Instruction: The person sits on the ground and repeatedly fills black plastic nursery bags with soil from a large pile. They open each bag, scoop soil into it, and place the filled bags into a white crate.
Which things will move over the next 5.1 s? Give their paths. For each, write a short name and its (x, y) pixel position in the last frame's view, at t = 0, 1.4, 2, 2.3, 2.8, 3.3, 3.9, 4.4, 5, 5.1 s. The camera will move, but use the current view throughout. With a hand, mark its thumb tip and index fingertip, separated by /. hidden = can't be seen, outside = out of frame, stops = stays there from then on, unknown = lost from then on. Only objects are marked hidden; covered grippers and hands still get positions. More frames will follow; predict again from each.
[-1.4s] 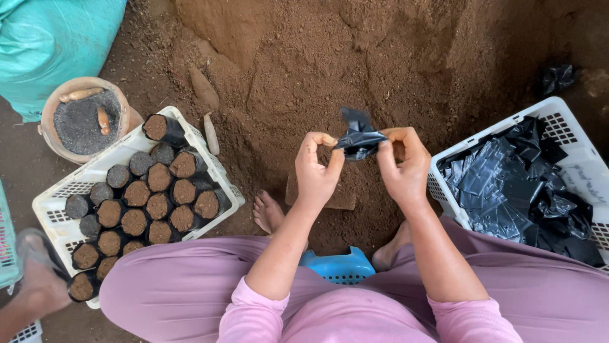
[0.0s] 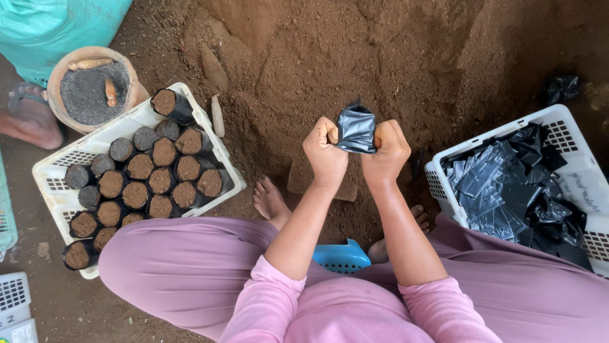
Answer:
black plastic nursery bag: (356, 131) (350, 121) (331, 167) (342, 166) (337, 147) (334, 119) (316, 124) (330, 131) (321, 135) (323, 145)
left hand: (343, 129)/(335, 138) (338, 123)/(326, 125) (319, 163)/(320, 154) (319, 167)/(319, 149) (320, 137)/(326, 122) (312, 123)/(318, 115) (302, 131)/(306, 124) (316, 135)/(322, 113) (306, 145)/(315, 125) (310, 148)/(319, 130)
right hand: (367, 131)/(381, 143) (367, 121)/(375, 133) (375, 179)/(375, 183) (394, 148)/(386, 160) (390, 107)/(371, 114) (383, 103)/(362, 103) (378, 104)/(353, 102) (342, 95)/(333, 95) (332, 146)/(335, 127) (336, 132)/(343, 120)

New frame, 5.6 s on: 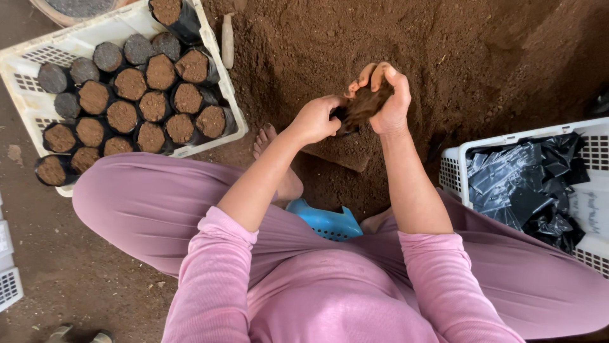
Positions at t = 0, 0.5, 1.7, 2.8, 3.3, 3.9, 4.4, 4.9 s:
black plastic nursery bag: (343, 118) (338, 115) (358, 109) (395, 96) (346, 126) (355, 126) (355, 126) (354, 138)
left hand: (336, 123)/(347, 107) (330, 118)/(347, 102) (322, 71)/(372, 96) (376, 153)/(372, 148) (332, 53)/(337, 61) (366, 54)/(352, 57) (362, 113)/(356, 109) (349, 129)/(344, 123)
right hand: (390, 69)/(378, 88) (336, 137)/(338, 130) (356, 112)/(359, 96) (407, 97)/(408, 95) (335, 145)/(346, 145) (378, 72)/(379, 70) (432, 82)/(419, 75) (395, 87)/(385, 91)

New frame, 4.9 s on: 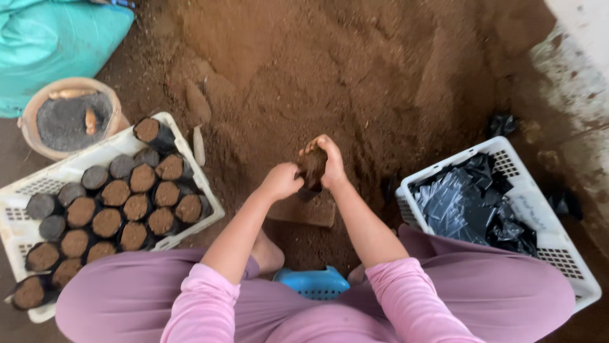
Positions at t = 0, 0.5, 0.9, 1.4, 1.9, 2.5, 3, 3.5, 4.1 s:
left hand: (301, 180)/(297, 177) (298, 184)/(300, 175) (304, 190)/(309, 176) (303, 183)/(312, 169) (306, 177)/(310, 163) (315, 171)/(320, 161) (316, 188)/(326, 180) (292, 181)/(285, 179) (291, 189)/(285, 194)
right hand: (321, 139)/(316, 143) (313, 152)/(313, 160) (322, 206)/(322, 182) (325, 198)/(321, 182) (321, 191)/(314, 175) (333, 192)/(333, 189) (327, 201)/(319, 193) (322, 187)/(322, 180) (323, 180)/(329, 188)

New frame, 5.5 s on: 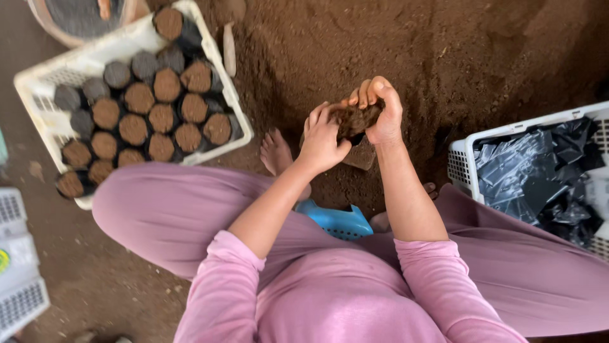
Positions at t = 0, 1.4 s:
left hand: (346, 142)/(342, 113) (327, 140)/(322, 141)
right hand: (379, 80)/(375, 99) (365, 133)/(370, 139)

